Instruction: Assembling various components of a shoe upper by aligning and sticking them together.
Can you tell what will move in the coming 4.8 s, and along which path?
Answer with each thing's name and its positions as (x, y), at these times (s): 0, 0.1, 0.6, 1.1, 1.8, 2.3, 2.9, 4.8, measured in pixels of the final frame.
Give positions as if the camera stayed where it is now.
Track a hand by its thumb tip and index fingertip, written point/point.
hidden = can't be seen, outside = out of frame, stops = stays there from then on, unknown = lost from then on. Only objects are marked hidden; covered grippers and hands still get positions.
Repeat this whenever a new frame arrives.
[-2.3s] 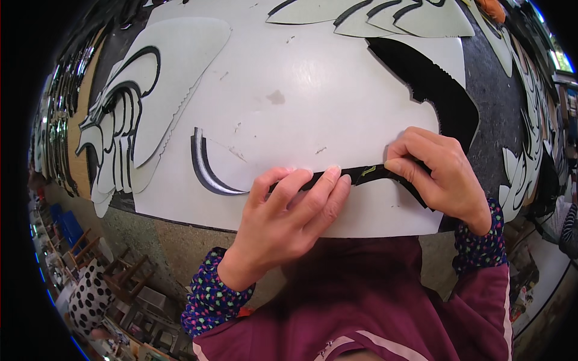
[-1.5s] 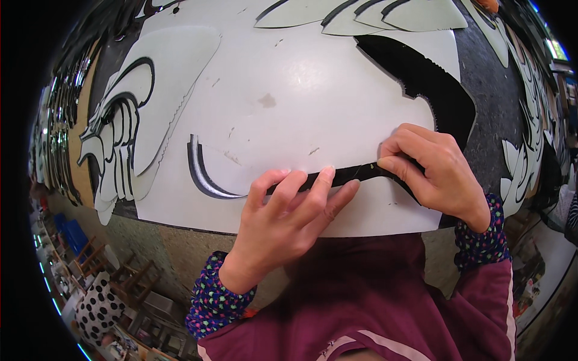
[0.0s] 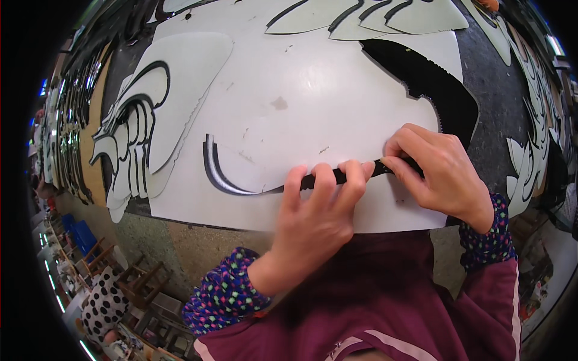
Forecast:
black curved shoe upper panel: (452, 101) (453, 101) (454, 101) (461, 116) (514, 89) hidden hidden hidden
narrow black curved strip: (275, 189) (277, 189) (284, 168) (288, 160) (282, 131) hidden hidden hidden
black curved shoe upper panel: (435, 16) (435, 16) (435, 16) (435, 16) (435, 16) (435, 16) (431, 11) (482, 103)
left hand: (336, 191)/(363, 159) (337, 188)/(356, 158) (287, 181)/(312, 154) (295, 174)/(320, 148) (237, 166)/(260, 122) unknown
right hand: (391, 160)/(398, 155) (392, 161)/(401, 153) (408, 142)/(396, 123) (321, 100)/(314, 64) (506, 74)/(498, 47) unknown

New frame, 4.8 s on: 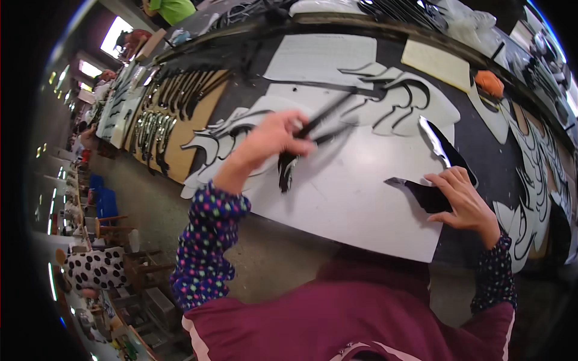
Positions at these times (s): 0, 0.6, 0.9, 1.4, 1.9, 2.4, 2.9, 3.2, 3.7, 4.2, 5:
black curved shoe upper panel: (456, 171) (439, 180) (441, 183) (442, 180) (443, 184) (441, 180) (434, 182) stops
narrow black curved strip: (312, 125) (301, 181) (304, 182) (297, 177) (315, 158) (312, 199) (317, 205) stops
narrow black curved strip: (312, 142) (316, 179) (308, 181) (300, 177) (313, 186) stops
left hand: (311, 149)/(311, 131) (318, 188)/(313, 176) (337, 182)/(336, 162) (337, 173)/(330, 169) (321, 157)/(319, 151) (347, 213)/(354, 204) (349, 229)/(364, 220) stops
right hand: (431, 218)/(430, 179) (404, 219)/(409, 205) (404, 218)/(410, 208) (402, 205)/(406, 198) (404, 205)/(409, 197) (415, 214)/(418, 205) (402, 227)/(402, 219) (398, 226)/(399, 220) (395, 222)/(399, 221) stops

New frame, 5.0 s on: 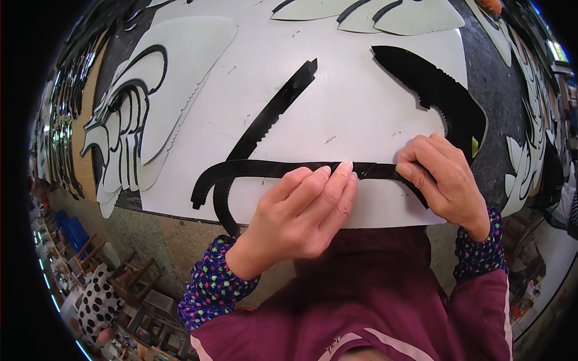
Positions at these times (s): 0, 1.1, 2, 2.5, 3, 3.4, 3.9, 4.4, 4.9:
black curved shoe upper panel: (461, 110) (461, 111) (464, 110) (467, 115) (469, 114) (472, 122) (468, 120) (468, 125) (460, 128)
narrow black curved strip: (269, 169) (273, 169) (277, 170) (275, 170) (279, 168) (273, 165) (261, 159) (254, 162) (282, 174)
left hand: (331, 189)/(348, 176) (332, 192)/(343, 178) (328, 191)/(357, 174) (327, 193)/(352, 173) (325, 185)/(363, 158) (315, 182)/(356, 158) (289, 182)/(325, 152) (289, 184)/(305, 158) (303, 193)/(311, 174)
right hand: (401, 167)/(407, 167) (400, 164)/(405, 165) (400, 165)/(407, 165) (396, 164)/(403, 163) (393, 166)/(401, 162) (392, 168)/(407, 150) (408, 155)/(406, 131) (330, 103)/(318, 58) (445, 108)/(457, 88)

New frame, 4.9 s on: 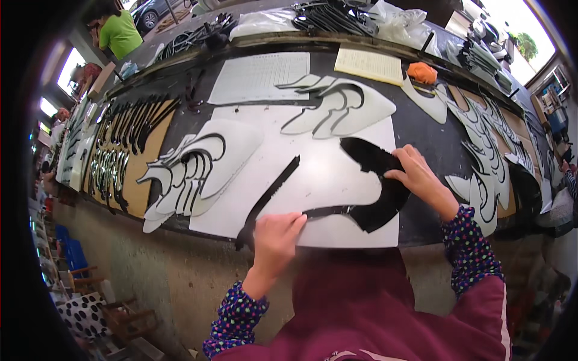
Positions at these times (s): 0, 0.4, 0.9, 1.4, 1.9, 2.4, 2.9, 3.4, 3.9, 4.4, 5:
black curved shoe upper panel: (392, 180) (388, 4) (372, 23) hidden hidden hidden hidden hidden hidden hidden hidden
narrow black curved strip: (265, 199) (268, 203) (271, 209) (278, 193) (268, 196) (276, 212) (280, 220) (280, 222) stops
black curved shoe upper panel: (372, 101) (372, 101) (372, 101) (373, 103) (392, 166) (395, 170) (391, 170) (381, 162) stops
left hand: (296, 229)/(300, 217) (264, 209)/(267, 194) (276, 215)/(273, 197) (274, 209)/(277, 187) (285, 204)/(295, 186) (300, 219)/(312, 202) (301, 229)/(313, 215) (301, 230)/(316, 215) stops
right hand: (387, 173)/(395, 157) outside (380, 23)/(384, 28) (362, 94)/(359, 80) (398, 198)/(390, 175) (367, 228)/(366, 208) (364, 216)/(366, 206) (353, 210)/(354, 203) stops

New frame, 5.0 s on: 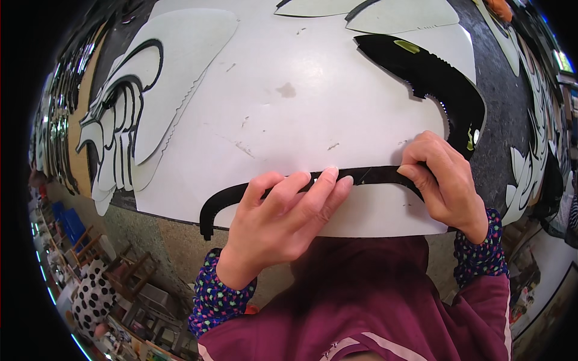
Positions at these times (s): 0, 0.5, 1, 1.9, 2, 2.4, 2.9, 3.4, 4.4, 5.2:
narrow black curved strip: (275, 186) (277, 186) (279, 185) (277, 185) (277, 185) (276, 184) (279, 184) (279, 184) (282, 177) (257, 176)
black curved shoe upper panel: (459, 96) (458, 98) (459, 98) (456, 94) (456, 93) (456, 94) (459, 96) (461, 98) (465, 99) (464, 107)
left hand: (314, 200)/(341, 180) (313, 200)/(339, 179) (316, 196)/(351, 179) (331, 194)/(359, 180) (329, 195)/(360, 180) (320, 196)/(358, 180) (323, 191)/(348, 180) (321, 193)/(349, 179) (316, 193)/(358, 162) (282, 185)/(316, 160)
right hand: (400, 168)/(409, 162) (398, 167)/(405, 162) (398, 166)/(406, 161) (402, 169)/(411, 163) (403, 168)/(411, 163) (401, 167)/(410, 162) (401, 166)/(406, 162) (399, 166)/(404, 160) (392, 160)/(399, 157) (395, 132)/(378, 96)

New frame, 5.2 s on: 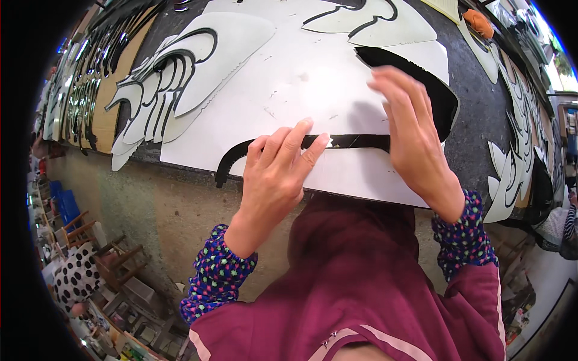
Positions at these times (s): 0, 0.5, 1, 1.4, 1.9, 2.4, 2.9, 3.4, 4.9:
black curved shoe upper panel: (438, 97) (438, 97) (443, 107) hidden outside hidden hidden hidden hidden
black curved shoe upper panel: (405, 23) (405, 23) (405, 23) (405, 23) (405, 23) (403, 26) (406, 21) (448, 87) (442, 113)
narrow black curved strip: hidden hidden outside outside outside outside outside (241, 1) (265, 103)
narrow black curved strip: hidden hidden outside outside outside outside outside (256, 14) (299, 144)
left hand: (293, 154)/(323, 134) (291, 154)/(304, 133) (271, 99)/(291, 77) (334, 41)/(345, 25) (381, 58)/(391, 39) (278, 27)/(286, 18) (186, 3)/(177, 11) (230, 30)/(229, 23) (333, 168)/(346, 154)
right hand: (384, 115)/(370, 84) (327, 95)/(317, 63) (432, 94)/(435, 79) unknown

